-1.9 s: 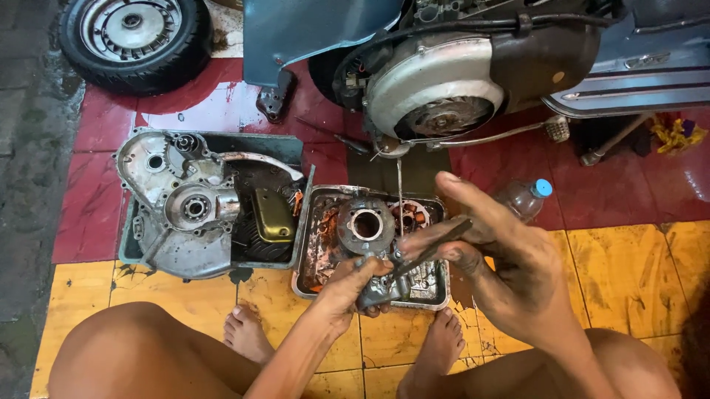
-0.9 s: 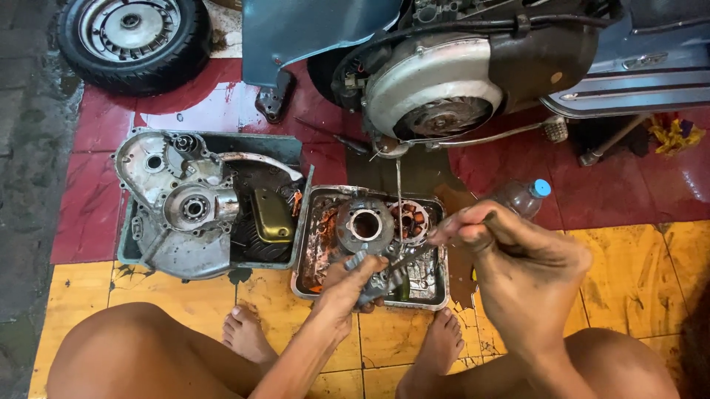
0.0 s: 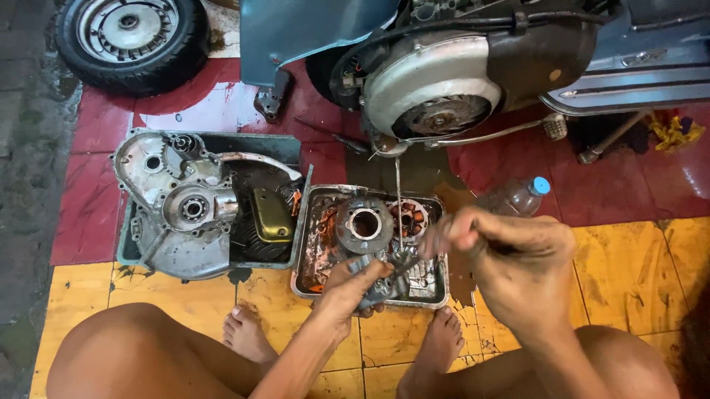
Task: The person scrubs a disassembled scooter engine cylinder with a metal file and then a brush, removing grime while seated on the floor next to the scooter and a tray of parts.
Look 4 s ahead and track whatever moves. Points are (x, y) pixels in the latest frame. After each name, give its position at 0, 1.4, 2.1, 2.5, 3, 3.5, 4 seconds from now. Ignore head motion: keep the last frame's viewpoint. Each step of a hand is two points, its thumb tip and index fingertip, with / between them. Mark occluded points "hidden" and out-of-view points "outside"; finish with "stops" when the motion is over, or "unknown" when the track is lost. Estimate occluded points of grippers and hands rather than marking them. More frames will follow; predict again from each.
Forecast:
thin dark metal file: (419, 258) (422, 236) (426, 244) (420, 250) (422, 250) (421, 262) (402, 292)
left hand: (383, 264)/(382, 266) (370, 256)/(375, 259) (376, 258)/(373, 264) (380, 261)/(377, 267) (379, 261)/(382, 270) (381, 265)/(386, 272) (390, 273)/(392, 281)
right hand: (453, 241)/(443, 239) (434, 226)/(418, 223) (449, 236)/(437, 241) (443, 238)/(435, 252) (443, 235)/(432, 250) (444, 258)/(419, 231) (476, 284)/(451, 303)

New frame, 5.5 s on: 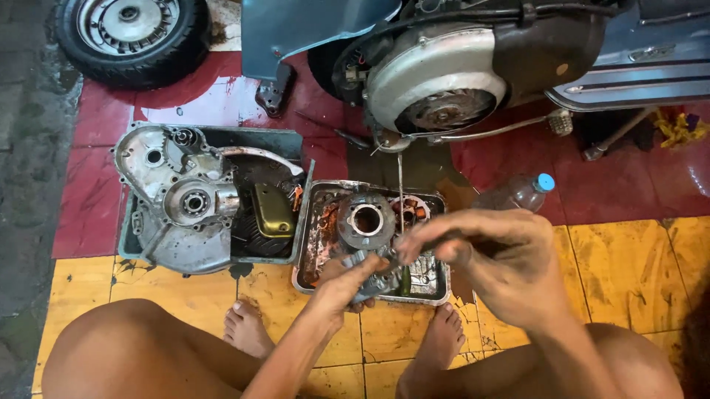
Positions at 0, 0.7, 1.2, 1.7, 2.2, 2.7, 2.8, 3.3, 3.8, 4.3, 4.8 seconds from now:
thin dark metal file: (427, 246) (429, 240) (442, 239) (434, 240) (433, 240) (431, 239) (430, 239) (429, 239) (433, 251) (419, 262) (402, 283)
left hand: (379, 260)/(382, 267) (371, 251)/(376, 256) (373, 252)/(379, 256) (376, 253)/(371, 255) (377, 254)/(371, 255) (378, 256)/(377, 258) (379, 256)/(375, 257) (381, 259)/(364, 257) (386, 261)/(370, 257) (382, 260)/(371, 258) (387, 263)/(379, 265)
right hand: (437, 253)/(414, 244) (411, 249)/(410, 238) (478, 228)/(468, 217) (471, 228)/(459, 226) (467, 224)/(457, 224) (464, 225)/(453, 222) (463, 226)/(452, 221) (455, 223)/(437, 202) (475, 247)/(436, 219) (455, 248)/(444, 242) (472, 275)/(434, 275)

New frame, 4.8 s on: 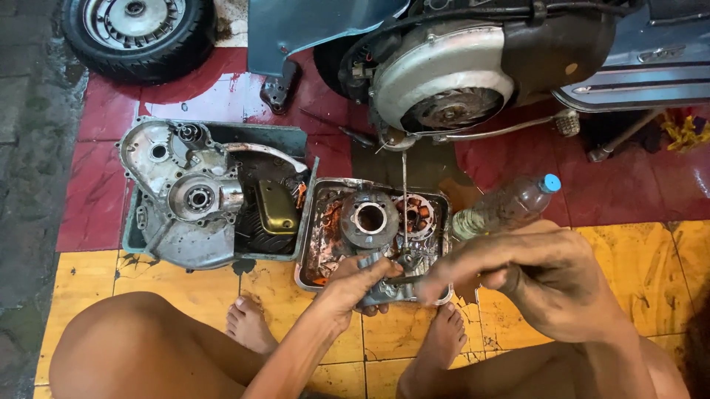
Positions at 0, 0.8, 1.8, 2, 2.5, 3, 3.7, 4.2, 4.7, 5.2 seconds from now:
grey metal carburetor body: (382, 285) (378, 281) (378, 279) (375, 277) (369, 274) (368, 272) (368, 247) (355, 252) (337, 240) (320, 267)
thin dark metal file: (413, 279) hidden (439, 249) (436, 250) (421, 242) (422, 243) (469, 216) (399, 278) (385, 272) hidden
left hand: (392, 261)/(384, 263) (389, 258)/(384, 262) (383, 253)/(388, 261) (379, 250)/(382, 260) (370, 246)/(373, 253) (364, 241)/(372, 249) (356, 228)/(365, 230) (337, 226)/(368, 241) (317, 224)/(334, 222) (301, 256)/(314, 254)
right hand: (485, 273)/(445, 272) (464, 285)/(423, 283) (447, 256)/(419, 243) (447, 252)/(419, 257) (423, 241)/(418, 249) (418, 245)/(414, 256) (502, 161)/(494, 146) (399, 268)/(407, 256) (382, 278)/(378, 267) (374, 294)/(364, 278)

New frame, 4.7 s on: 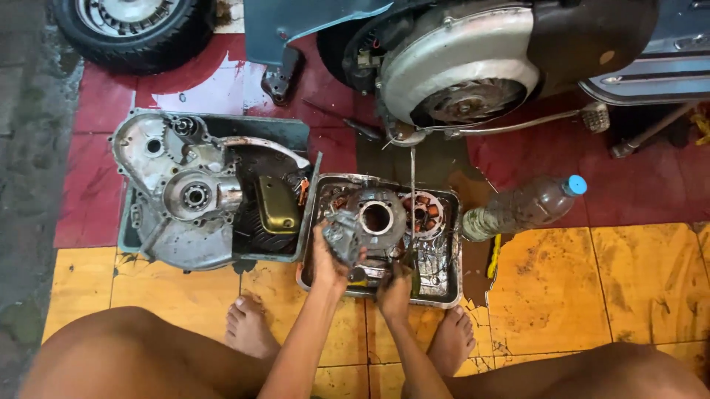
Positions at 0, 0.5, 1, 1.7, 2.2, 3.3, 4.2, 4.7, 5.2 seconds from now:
grey metal carburetor body: (341, 241) (323, 267) (324, 283) (325, 271) (331, 276) (362, 268) (359, 265) (356, 262) (354, 257)
orange-handled paintbrush: hidden (350, 281) (346, 288) (385, 258) (390, 266) (460, 246) (458, 275) (455, 279) (447, 279)
left hand: (319, 225)/(337, 221) (303, 256)/(317, 254) (307, 274)/(323, 272) (300, 262)/(317, 254) (302, 253)/(339, 253) (330, 224)/(381, 240) (324, 247)/(374, 247) (326, 243)/(371, 242) (325, 242)/(360, 245)
right hand: (388, 278)/(384, 267) (379, 295)/(369, 278) (354, 301)/(347, 277) (383, 273)/(381, 269) (373, 265)/(371, 261) (419, 249)/(418, 239) (426, 272)/(434, 267) (421, 274)/(424, 268) (410, 274)/(414, 270)

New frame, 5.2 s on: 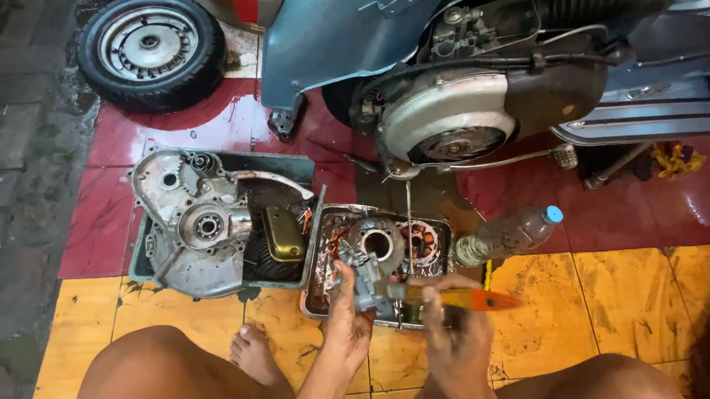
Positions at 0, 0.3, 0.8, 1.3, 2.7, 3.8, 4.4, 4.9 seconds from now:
grey metal carburetor body: (367, 280) (360, 277) (354, 278) (364, 291) (388, 318) (370, 310) (364, 287) (373, 289)
orange-handled paintbrush: (453, 297) (449, 306) (449, 304) (454, 290) (478, 288) (471, 284) (460, 307) (437, 307)
left hand: (342, 267)/(370, 270) (338, 265)/(352, 262) (322, 260)/(359, 265) (331, 260)/(375, 260) (367, 300)/(402, 273) (331, 293)/(382, 253) (335, 266)/(364, 269) (346, 272)/(359, 262)
right hand: (422, 293)/(425, 290) (419, 301)/(423, 294) (419, 301)/(426, 294) (438, 290)/(440, 285) (462, 285)/(468, 283) (454, 283)/(455, 282) (429, 308)/(435, 301) (406, 307)/(412, 304)

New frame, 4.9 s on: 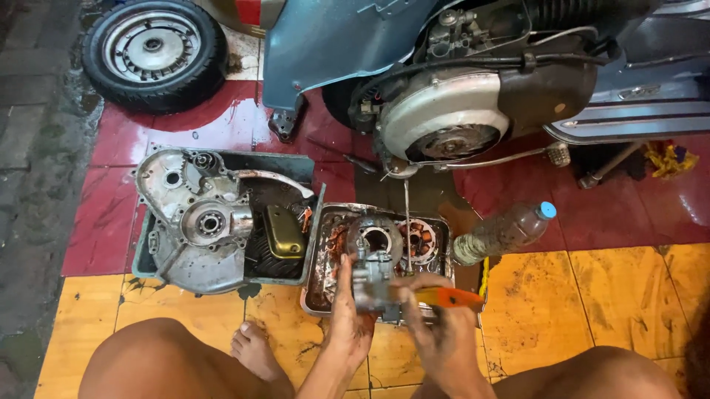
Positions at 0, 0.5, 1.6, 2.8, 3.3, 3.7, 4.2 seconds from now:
grey metal carburetor body: (372, 280) (356, 271) (349, 304) (341, 290) (341, 300) (358, 252) (413, 250)
orange-handled paintbrush: (433, 296) (449, 290) (376, 321) hidden hidden (378, 310) hidden
carburetor cover with orange float: hidden hidden hidden hidden (359, 283) (410, 225) (469, 227)
left hand: (345, 264)/(358, 256) (338, 261)/(339, 253) (338, 277)/(340, 283) (332, 271)/(330, 278) (324, 283)/(343, 287) (329, 237)/(348, 228) (380, 263)/(382, 227)
right hand: (403, 295)/(409, 291) (419, 289)/(415, 289) (400, 327)/(368, 308) (358, 294)/(353, 276) (361, 306)/(359, 281) (398, 239)/(393, 224) (456, 243)/(463, 236)

